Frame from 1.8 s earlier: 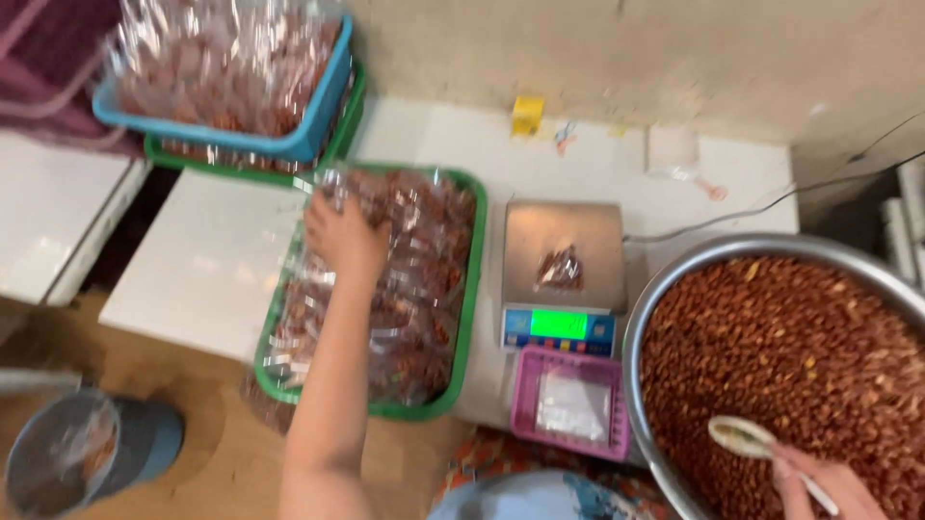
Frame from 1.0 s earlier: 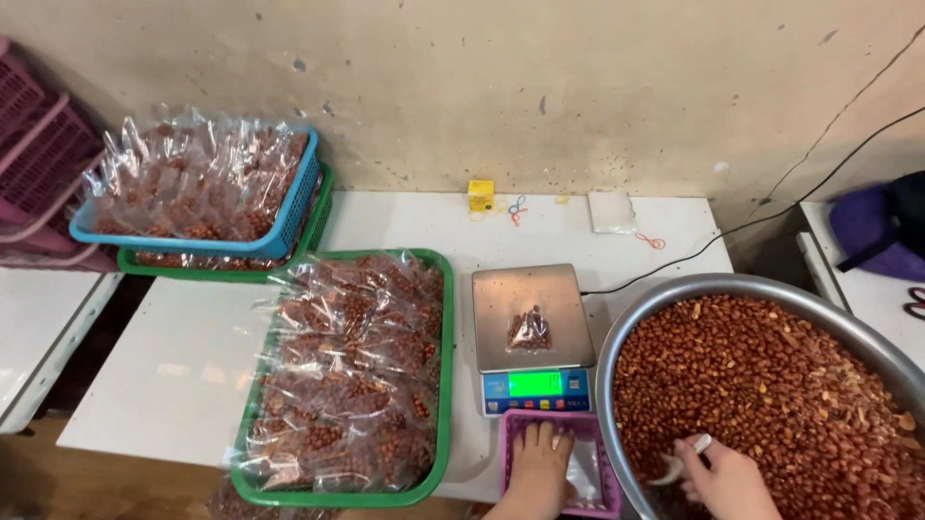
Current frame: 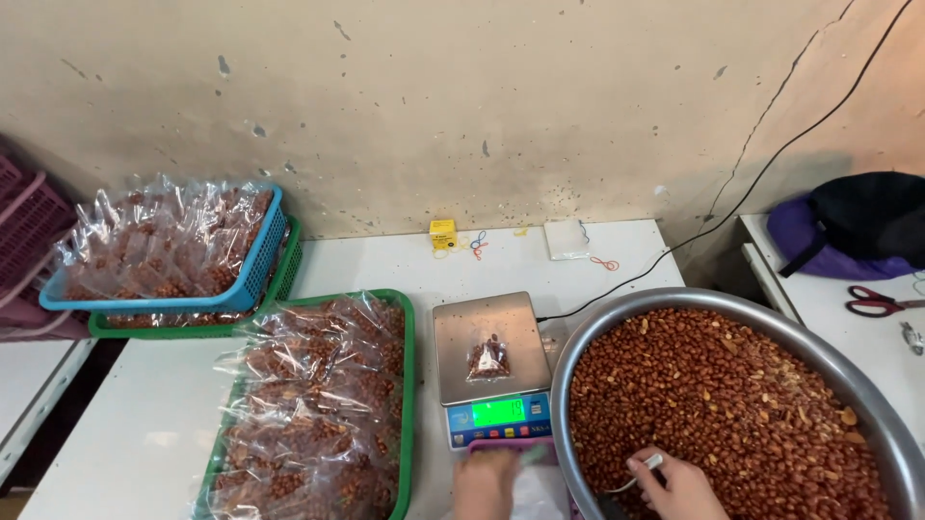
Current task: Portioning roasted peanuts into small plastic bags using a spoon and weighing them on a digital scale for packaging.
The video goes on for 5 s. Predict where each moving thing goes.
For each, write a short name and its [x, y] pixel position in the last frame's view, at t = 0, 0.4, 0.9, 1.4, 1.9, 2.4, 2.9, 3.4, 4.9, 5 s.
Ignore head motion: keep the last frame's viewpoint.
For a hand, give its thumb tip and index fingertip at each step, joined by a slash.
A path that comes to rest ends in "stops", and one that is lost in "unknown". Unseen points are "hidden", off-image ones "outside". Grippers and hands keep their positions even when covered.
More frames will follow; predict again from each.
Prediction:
white ceramic soup spoon: [636, 475] [632, 478] [635, 474] [640, 478] [637, 484] [634, 483] [641, 481] [637, 488] [651, 483] [653, 489]
small clear peanut bag: [529, 465] [618, 382] [658, 413] [652, 416] [640, 417] [630, 409] [634, 409] [632, 414] stops
left hand: [514, 468]/[515, 460] [599, 393]/[603, 389] [638, 417]/[637, 414] [622, 405]/[632, 416] [611, 404]/[623, 414] [604, 401]/[615, 409] [609, 404]/[619, 413] [610, 408]/[618, 417] [606, 409]/[616, 423] [606, 410]/[617, 424]
right hand: [634, 461]/[633, 469] [632, 468]/[633, 469] [633, 467]/[636, 472] [632, 473]/[637, 475] [631, 476]/[633, 476] [627, 473]/[632, 483] [635, 470]/[645, 485] [629, 479]/[629, 482] [631, 481]/[636, 482] [637, 476]/[648, 486]

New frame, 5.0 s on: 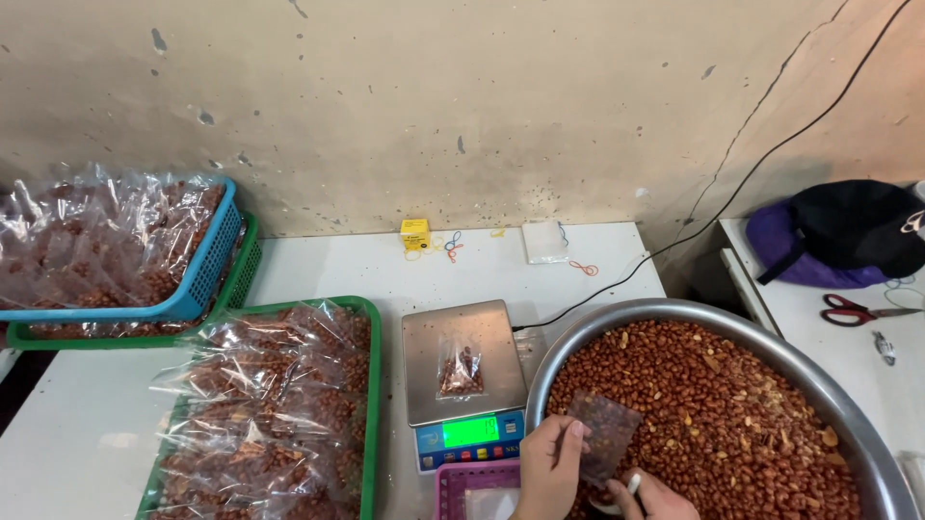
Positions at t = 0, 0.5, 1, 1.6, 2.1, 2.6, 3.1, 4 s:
white ceramic soup spoon: [622, 498] [623, 497] [632, 496] [633, 484] [625, 495] [633, 494] outside [698, 497]
small clear peanut bag: [603, 433] [597, 433] [609, 434] [609, 432] [613, 432] [577, 434] [499, 519] [601, 494]
left hand: [577, 422]/[587, 437] [564, 420]/[583, 434] [578, 422]/[593, 433] [577, 420]/[593, 432] [584, 419]/[595, 431] [551, 433]/[562, 435] outside [582, 491]/[578, 489]
right hand: [606, 486]/[617, 495] [613, 485]/[621, 495] [623, 480]/[630, 492] [635, 472]/[638, 489] [617, 485]/[626, 494] [633, 484]/[648, 504] [645, 501]/outside [742, 492]/[713, 492]

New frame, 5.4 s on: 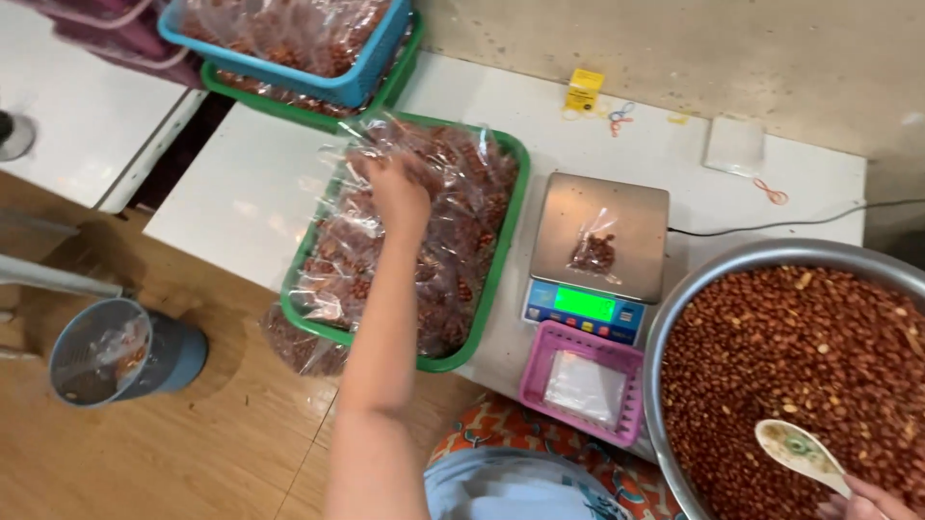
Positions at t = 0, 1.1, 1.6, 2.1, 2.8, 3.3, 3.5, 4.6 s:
white ceramic soup spoon: [809, 459] [721, 410] [764, 451] [833, 462] [802, 455] [714, 433] [705, 436] [897, 482]
small clear peanut bag: [594, 248] [594, 248] [594, 248] [594, 248] [599, 249] [617, 194] [670, 291] [715, 396]
small clear peanut bag: hidden [586, 397] [595, 342] [715, 419] [582, 254] [606, 258] stops
left hand: [411, 187]/[425, 167] [583, 414]/[582, 377] [586, 336]/[585, 340] [710, 407]/[711, 408] [616, 251]/[628, 261] [614, 199]/[610, 155] [663, 269]/[673, 274] [733, 393]/[744, 386]
right hand: [836, 487]/[826, 478] [748, 407]/[732, 402] [806, 464]/[775, 451] [875, 484]/[848, 465] [822, 481]/[813, 462] [735, 437]/[722, 428] [730, 439]/[716, 433] outside/[900, 510]

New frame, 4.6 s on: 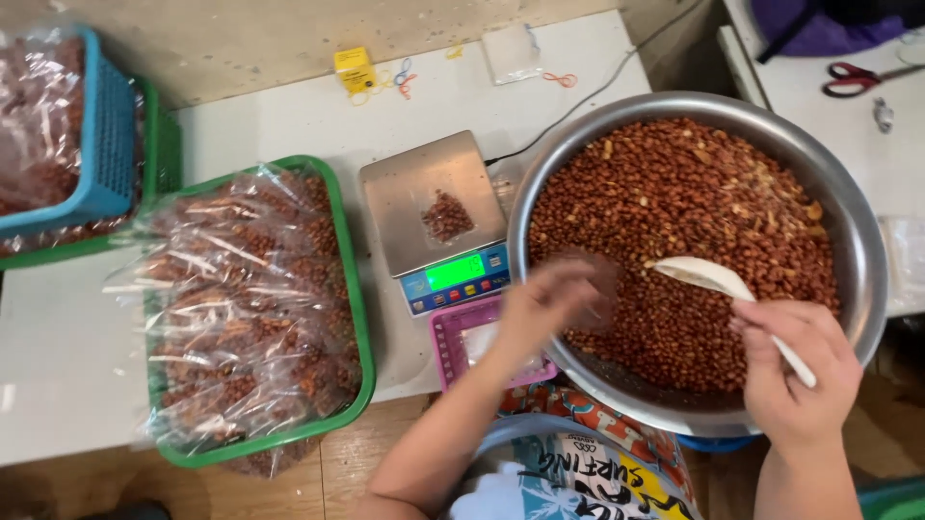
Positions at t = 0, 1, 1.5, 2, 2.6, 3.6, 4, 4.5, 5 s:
white ceramic soup spoon: [727, 289] [616, 319] [615, 319] [614, 320] [627, 319] [616, 296] [666, 295] [647, 303] [622, 300]
small clear peanut bag: [585, 292] [237, 202] [250, 203] [266, 205] [282, 213] hidden hidden hidden hidden
small clear peanut bag: hidden hidden hidden hidden hidden [485, 326] [558, 306] [612, 311] [417, 212]
left hand: [586, 288]/[595, 274] [215, 210]/[225, 192] [229, 215]/[243, 202] [244, 229]/[262, 221] [292, 238]/[285, 226] [483, 319]/[484, 321] [549, 314]/[550, 314] [631, 332]/[631, 295] [432, 204]/[431, 205]
right hand: [746, 325]/[739, 311] [638, 321]/[628, 311] [632, 317]/[629, 312] [630, 317]/[626, 312] [656, 321]/[648, 315] [642, 281]/[628, 286] [704, 290]/[678, 288] [671, 321]/[650, 305] [641, 310]/[632, 298]

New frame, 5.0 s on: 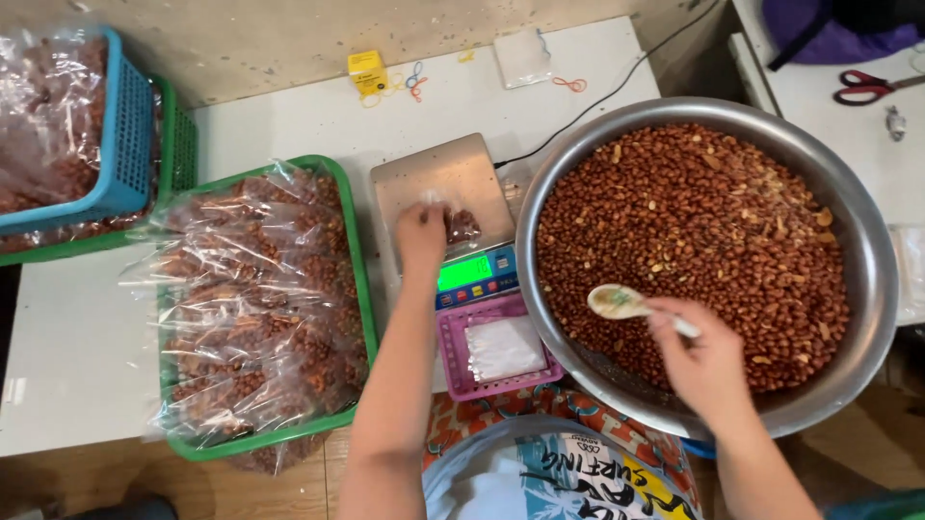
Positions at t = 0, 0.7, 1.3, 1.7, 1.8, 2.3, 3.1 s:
white ceramic soup spoon: [636, 306] [609, 327] [664, 315] [735, 297] [736, 302] [758, 298] [675, 319]
small clear peanut bag: [460, 222] [504, 221] [562, 281] [626, 316] [630, 319] [649, 328] [429, 213]
small clear peanut bag: [429, 214] [452, 221] stops
left hand: [444, 206]/[443, 206] [479, 218]/[479, 207] [569, 315]/[574, 272] [620, 325]/[638, 313] [624, 328]/[638, 306] [649, 363]/[654, 327] [442, 194]/[453, 194]
right hand: [655, 317]/[646, 304] [628, 319]/[617, 319] [696, 317]/[680, 309] [781, 301]/[760, 294] [780, 303]/[758, 297] [801, 304]/[781, 297] [701, 340]/[692, 324]

